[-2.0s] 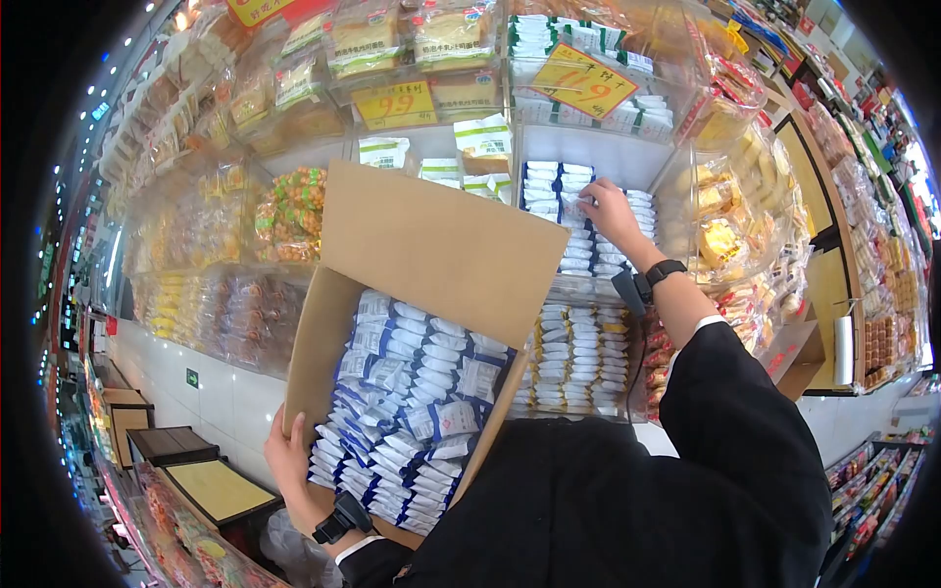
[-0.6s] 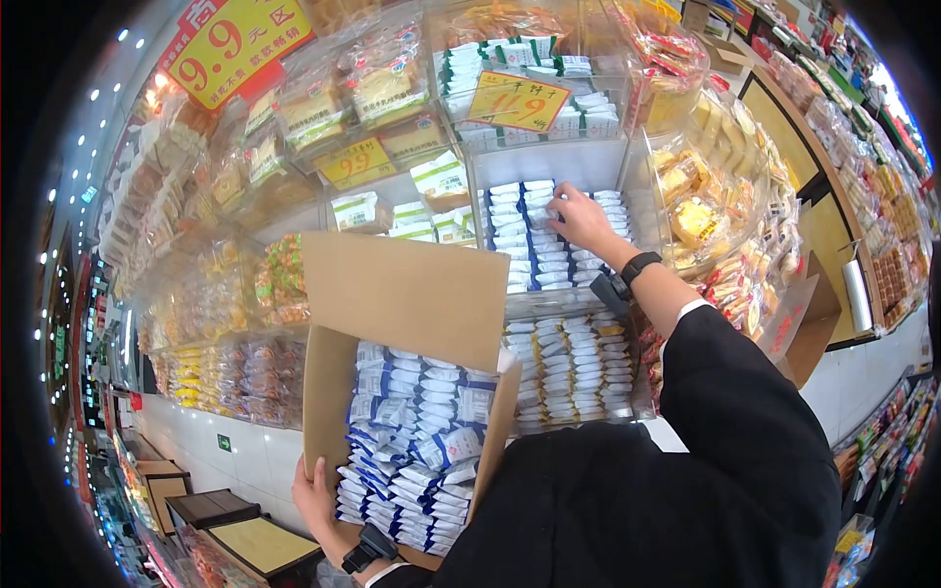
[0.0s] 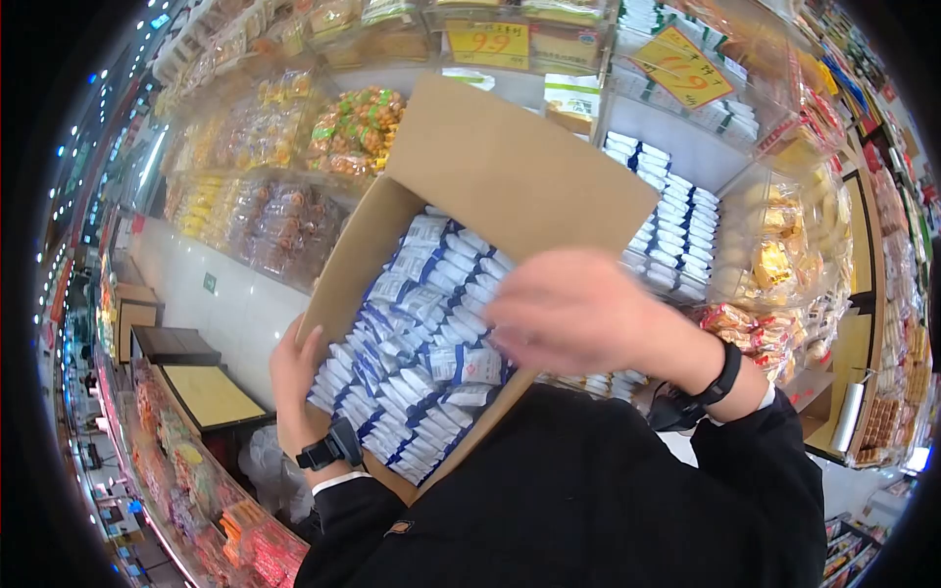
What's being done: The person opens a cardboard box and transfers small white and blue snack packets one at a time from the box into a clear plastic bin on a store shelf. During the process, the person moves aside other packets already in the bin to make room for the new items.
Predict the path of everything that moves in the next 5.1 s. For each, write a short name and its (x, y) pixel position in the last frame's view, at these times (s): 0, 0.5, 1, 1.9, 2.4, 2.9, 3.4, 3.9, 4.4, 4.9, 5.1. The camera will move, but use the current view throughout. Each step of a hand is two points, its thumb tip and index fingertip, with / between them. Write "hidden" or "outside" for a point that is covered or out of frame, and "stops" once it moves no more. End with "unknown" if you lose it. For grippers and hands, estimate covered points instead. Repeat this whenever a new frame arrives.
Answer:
white and blue snack packet: (478, 366) (475, 364) (434, 370) (646, 190) (651, 195) (646, 193) (647, 200) hidden hidden hidden hidden
white and blue snack packet: (445, 363) (445, 363) (445, 363) (445, 363) (445, 363) (445, 363) (445, 363) (456, 378) (450, 379) (738, 206) (676, 213)
right hand: (525, 319)/(525, 311) (490, 372)/(482, 348) (463, 370)/(447, 353) (650, 200)/(651, 193) (658, 204)/(659, 186) (653, 197)/(654, 193) (656, 193)/(658, 189) (477, 372)/(466, 366) (457, 384)/(431, 378) (720, 232)/(739, 191) (680, 219)/(687, 200)

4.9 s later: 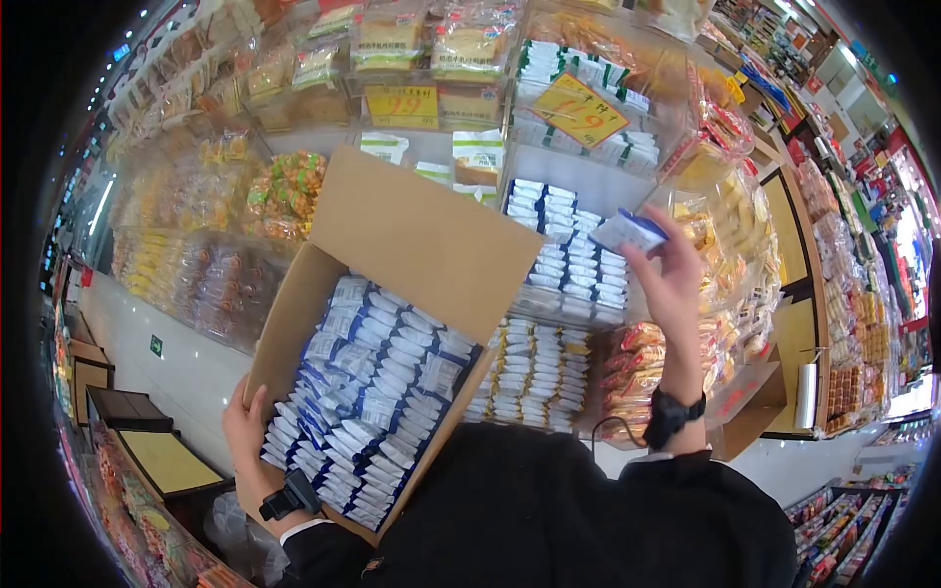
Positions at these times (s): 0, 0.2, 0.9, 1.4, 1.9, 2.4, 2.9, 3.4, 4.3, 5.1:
open cardboard box: (382, 345) (376, 352) (376, 347) (381, 349) (366, 365) (374, 360) (396, 346) (359, 364) (379, 362) (383, 346)
white and blue snack packet: (628, 232) (581, 247) (560, 241) (555, 242) hidden hidden hidden hidden hidden hidden
white and blue snack packet: (438, 375) (438, 375) (438, 375) (438, 375) (404, 381) (404, 407) (565, 400) (586, 319) (553, 249) hidden
right hand: (612, 259)/(629, 218) (586, 252)/(592, 233) (565, 251)/(572, 240) (571, 241)/(584, 233) (412, 392)/(399, 393) (408, 406)/(397, 394) (598, 391)/(586, 385) (602, 331)/(613, 298) (575, 259)/(571, 253) (552, 258)/(554, 251)

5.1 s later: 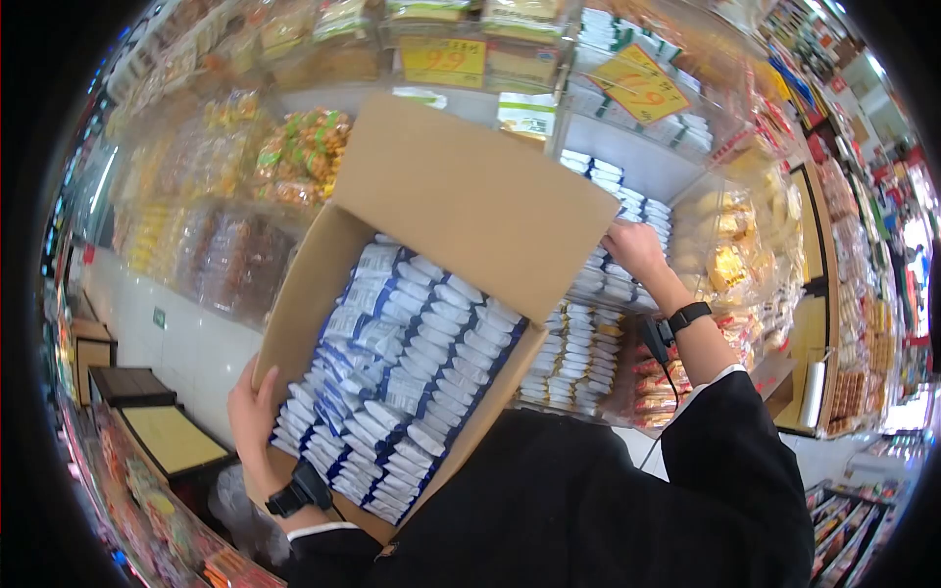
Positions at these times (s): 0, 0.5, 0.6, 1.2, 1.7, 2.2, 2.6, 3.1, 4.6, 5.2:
open cardboard box: (412, 323) (399, 340) (392, 343) (419, 326) (419, 327) (404, 329) (415, 328) (414, 328) (413, 328) (396, 335)
white and blue snack packet: (406, 391) (406, 391) (406, 391) (397, 379) (567, 389) (685, 268) (606, 238) (608, 240) hidden hidden
right hand: (598, 236)/(599, 228) (603, 228)/(610, 219) (619, 211)/(626, 205) (409, 403)/(407, 395) (575, 415)/(557, 330) (678, 279)/(690, 247) (608, 247)/(612, 226) (611, 253)/(617, 239) (618, 222)/(624, 222) (385, 366)/(365, 354)

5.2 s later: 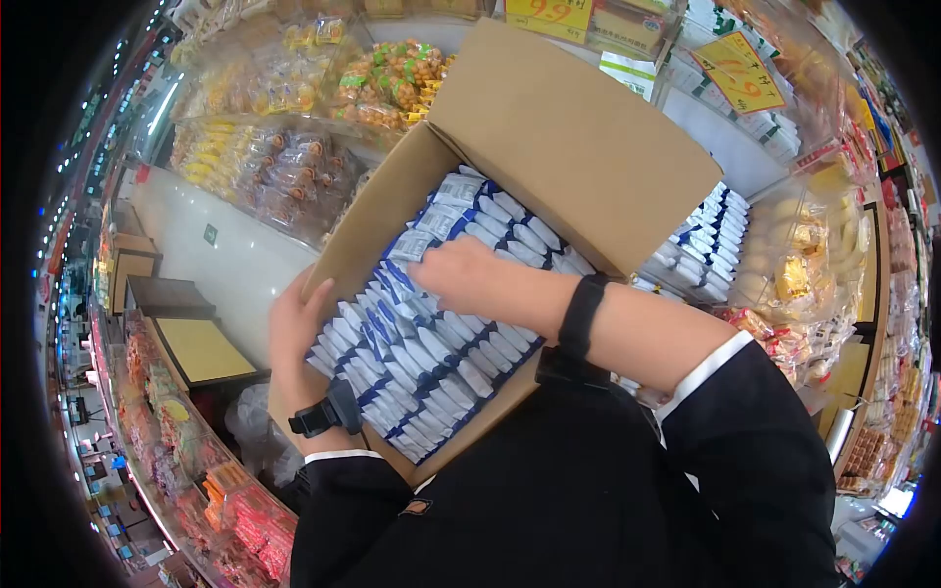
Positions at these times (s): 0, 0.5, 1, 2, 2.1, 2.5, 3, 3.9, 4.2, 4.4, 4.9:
open cardboard box: (463, 265) (467, 258) (488, 256) (465, 263) (467, 263) (480, 262) (483, 260) stops
white and blue snack packet: (418, 273) (502, 264) (749, 320) (679, 211) (676, 209) (686, 215) (711, 252) (681, 221) (675, 218) (674, 219) hidden
right hand: (447, 292)/(429, 276) (529, 269)/(499, 201) (754, 277)/(749, 275) (683, 222)/(696, 216) (680, 223)/(694, 215) (691, 215)/(705, 220) (717, 220)/(696, 225) (686, 231)/(692, 223) (680, 228)/(689, 219) (680, 230)/(689, 221) (714, 194)/(720, 202)

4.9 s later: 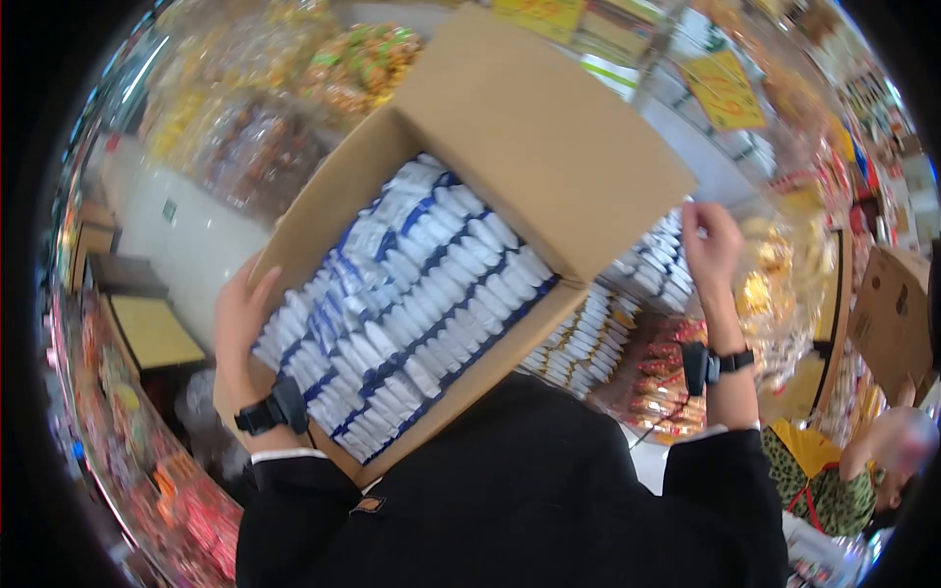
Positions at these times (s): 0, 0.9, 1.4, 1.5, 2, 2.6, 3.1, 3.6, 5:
white and blue snack packet: (415, 179) (394, 205) (648, 315) (697, 349) (673, 245) (646, 239) (642, 234) (631, 233) hidden
white and blue snack packet: hidden hidden hidden hidden hidden (397, 204) (397, 204) (397, 204) (541, 282)
right hand: (683, 210)/(688, 218) (425, 204)/(401, 181) (661, 353)/(650, 256) (714, 367)/(717, 279) (675, 256)/(688, 235) (651, 254)/(655, 237) (648, 246)/(653, 236) (640, 252)/(645, 241) (572, 290)/(563, 220)

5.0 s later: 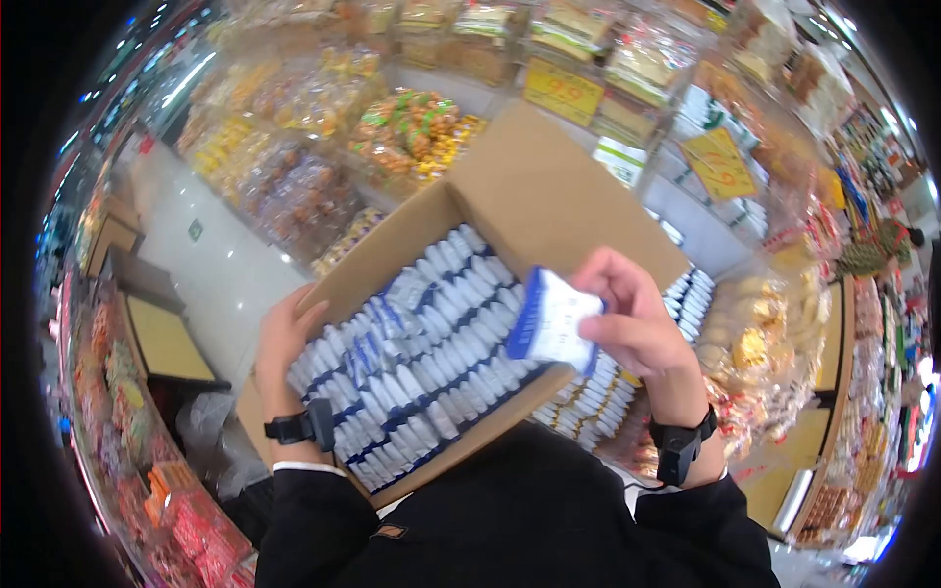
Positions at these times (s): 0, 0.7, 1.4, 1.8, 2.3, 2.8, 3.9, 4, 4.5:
open cardboard box: (448, 312) (465, 315) (469, 308) (470, 307) (470, 312) (473, 311) (471, 325) (474, 323) (450, 333)
white and blue snack packet: (557, 322) (696, 324) (648, 306) (639, 305) (641, 309) (640, 306) hidden hidden hidden
white and blue snack packet: (406, 291) (406, 291) (406, 291) (406, 291) (406, 291) (406, 291) (407, 298) (413, 284) (738, 347)
left hand: (321, 305)/(314, 287) (318, 305)/(312, 290) (317, 306)/(310, 290) (316, 306)/(309, 291) (316, 305)/(308, 290) (316, 306)/(309, 290) (329, 311)/(321, 296) (327, 313)/(321, 298) (334, 321)/(327, 311)
right hand: (580, 328)/(575, 277) (698, 330)/(713, 308) (645, 316)/(650, 298) (645, 320)/(649, 308) (643, 314)/(648, 315) (642, 317)/(645, 317) (423, 300)/(415, 296) (418, 304)/(418, 303) (716, 361)/(730, 349)

